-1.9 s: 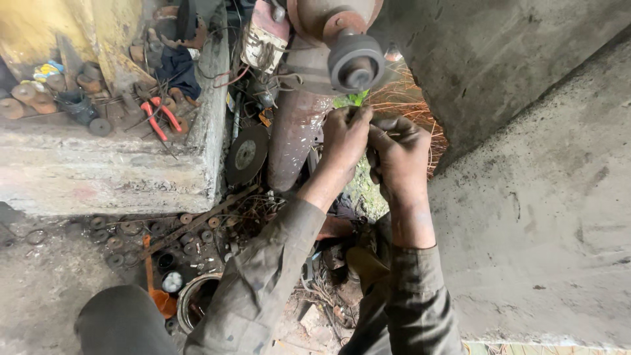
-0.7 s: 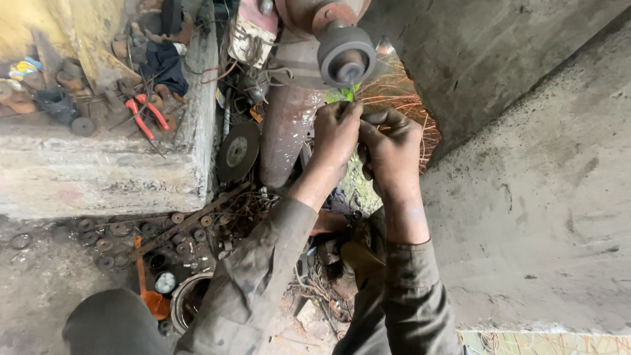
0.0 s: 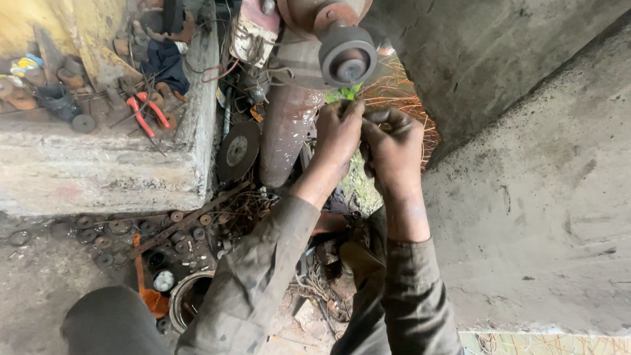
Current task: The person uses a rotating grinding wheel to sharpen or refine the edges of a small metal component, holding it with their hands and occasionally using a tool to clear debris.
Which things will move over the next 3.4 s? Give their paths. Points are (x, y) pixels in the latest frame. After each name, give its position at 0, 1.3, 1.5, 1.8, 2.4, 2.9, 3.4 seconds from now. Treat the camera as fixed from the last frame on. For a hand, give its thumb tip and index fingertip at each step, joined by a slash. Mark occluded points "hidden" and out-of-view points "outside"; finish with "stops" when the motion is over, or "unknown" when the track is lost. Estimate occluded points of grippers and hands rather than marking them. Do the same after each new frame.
left hand: (360, 101)/(364, 116) (361, 96)/(367, 107) (361, 98)/(367, 110) (359, 97)/(367, 109) (361, 91)/(369, 105) (362, 95)/(371, 112) (362, 98)/(370, 113)

